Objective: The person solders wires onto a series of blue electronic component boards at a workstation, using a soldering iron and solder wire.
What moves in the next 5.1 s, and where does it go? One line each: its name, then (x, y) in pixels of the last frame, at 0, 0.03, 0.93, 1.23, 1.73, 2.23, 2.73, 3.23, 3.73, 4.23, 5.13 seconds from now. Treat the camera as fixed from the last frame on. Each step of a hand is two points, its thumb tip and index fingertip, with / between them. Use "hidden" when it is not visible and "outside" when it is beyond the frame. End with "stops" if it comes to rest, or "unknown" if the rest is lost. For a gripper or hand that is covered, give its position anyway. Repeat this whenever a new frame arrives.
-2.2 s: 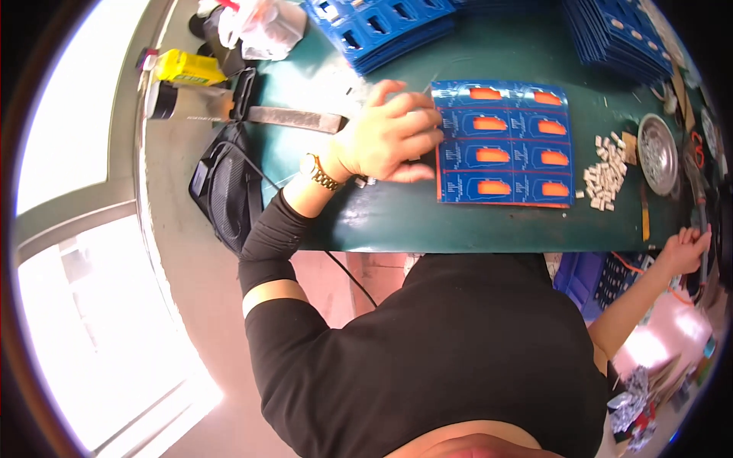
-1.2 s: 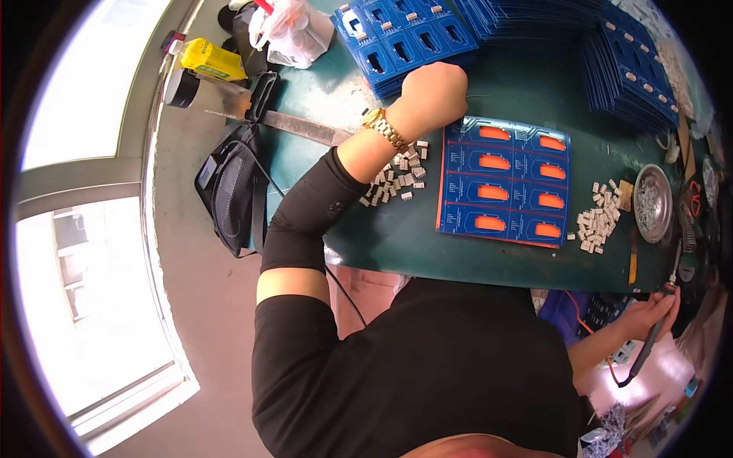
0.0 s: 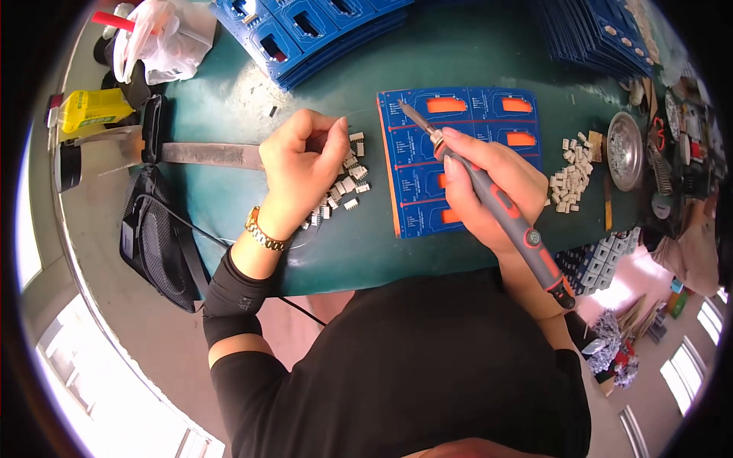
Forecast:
grey and orange soldering iron: (487, 195) (486, 194) (475, 195) (474, 195) (475, 199) (473, 212) (475, 232) (472, 239) (475, 246) (485, 270) (475, 268)
thin solder wire: (353, 121) (352, 121) (360, 115) (363, 116) (370, 121) (373, 126) (375, 145) (384, 152) (387, 156) (377, 191) (390, 193)
left hand: (344, 123)/(333, 132) (345, 123)/(334, 133) (358, 122)/(347, 131) (362, 123)/(350, 130) (368, 130)/(355, 138) (367, 136)/(354, 145) (366, 155)/(355, 165) (373, 160)/(367, 163) (379, 171)/(377, 172) (366, 202)/(369, 193) (378, 203)/(380, 199)
right hand: (449, 162)/(445, 134) (448, 160)/(443, 132) (438, 160)/(436, 131) (438, 159)/(434, 131) (437, 165)/(437, 138) (437, 175)/(434, 149) (448, 209)/(445, 182) (440, 210)/(440, 182) (437, 214)/(442, 187) (460, 240)/(458, 223) (449, 246)/(448, 223)

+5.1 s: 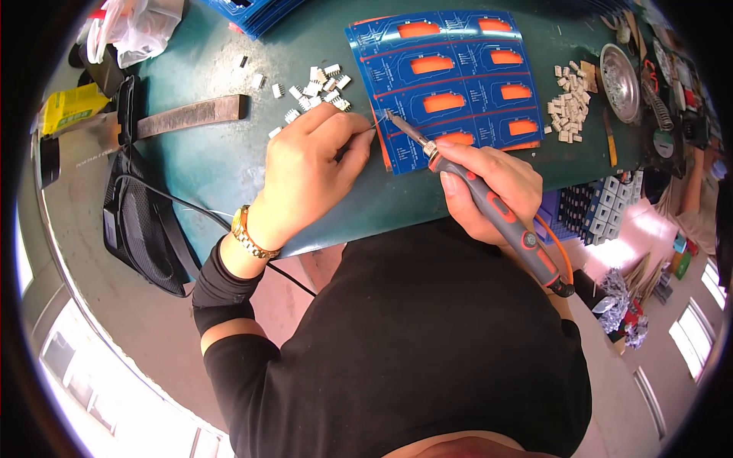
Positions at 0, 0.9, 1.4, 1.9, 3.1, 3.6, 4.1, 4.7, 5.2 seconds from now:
grey and orange soldering iron: (481, 194) (488, 213) (492, 230) (486, 241) (501, 245) (496, 207) (488, 194) (490, 159) (492, 127)
thin solder wire: (373, 126) (373, 129) (382, 155) (388, 158) (376, 142) (371, 120) (368, 121) (397, 137) (435, 121)
blue circuit board panel: (451, 85) (456, 86) (457, 88) (457, 93) (459, 98) (456, 92) (450, 92) (454, 88) (453, 81)
left hand: (362, 139)/(363, 132) (357, 146)/(367, 133) (364, 165)/(373, 157) (374, 165)/(383, 155) (364, 154)/(365, 137) (359, 128)/(356, 119) (360, 132)/(357, 124) (378, 146)/(365, 83) (426, 137)/(428, 86)
right hand: (447, 173)/(443, 141) (455, 184)/(451, 157) (464, 204)/(457, 183) (456, 213)/(451, 190) (468, 220)/(467, 200) (460, 182)/(455, 160) (452, 171)/(443, 147) (443, 163)/(451, 124) (449, 118)/(457, 101)

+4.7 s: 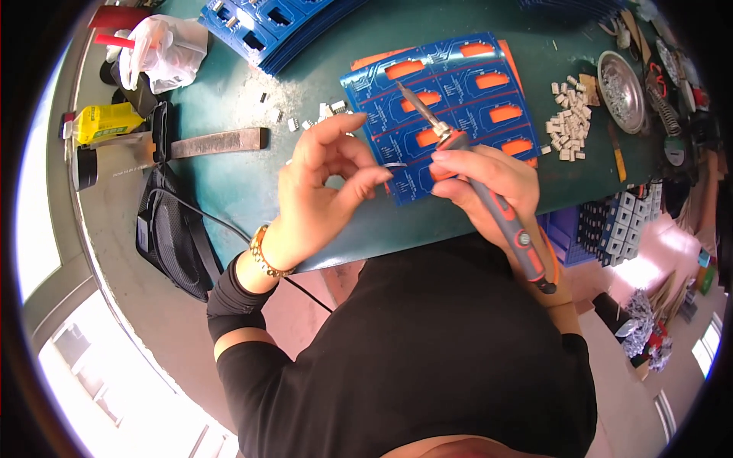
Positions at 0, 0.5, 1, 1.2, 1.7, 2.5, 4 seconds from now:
grey and orange soldering iron: (478, 183) (480, 152) (568, 107) (558, 108) (531, 101) (532, 109) (542, 149)
thin solder wire: (392, 166) (427, 150) (389, 122) (365, 118) (377, 120) (390, 123) (402, 142)
left hand: (379, 174)/(362, 118) (422, 164)/(417, 118) (380, 144)/(380, 135) (355, 131)/(355, 130) (367, 132)/(364, 132) (381, 133)/(378, 133) (391, 152)/(388, 151)
right hand: (434, 188)/(437, 152) (442, 146)/(444, 130) (527, 98)/(541, 59) (523, 84)/(521, 61) (498, 86)/(487, 62) (495, 91)/(485, 67) (512, 127)/(501, 105)

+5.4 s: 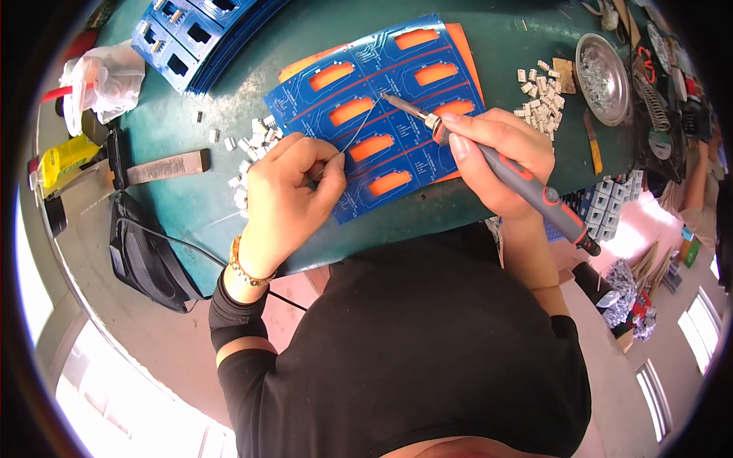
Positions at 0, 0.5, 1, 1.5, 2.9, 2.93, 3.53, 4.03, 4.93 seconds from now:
grey and orange soldering iron: (496, 164) (513, 189) (503, 194) (501, 198) (508, 237) (508, 237) (508, 239) (512, 239) (592, 224)
thin solder wire: (346, 149) (364, 185) (357, 176) (366, 170) (387, 194) (388, 195) (400, 188) (406, 185) (337, 146)
left hand: (335, 160)/(332, 161) (348, 197)/(348, 196) (345, 186)/(343, 186) (354, 181)/(353, 181) (374, 201)/(372, 204) (376, 201)/(374, 205) (387, 197)/(384, 201) (396, 190)/(389, 196) (327, 152)/(326, 153)
right hand: (456, 135)/(446, 113) (489, 171)/(481, 151) (475, 170)/(464, 151) (475, 174)/(462, 157) (484, 211)/(474, 197) (484, 211)/(474, 196) (481, 217)/(473, 210) (485, 219)/(478, 208) (583, 203)/(590, 188)

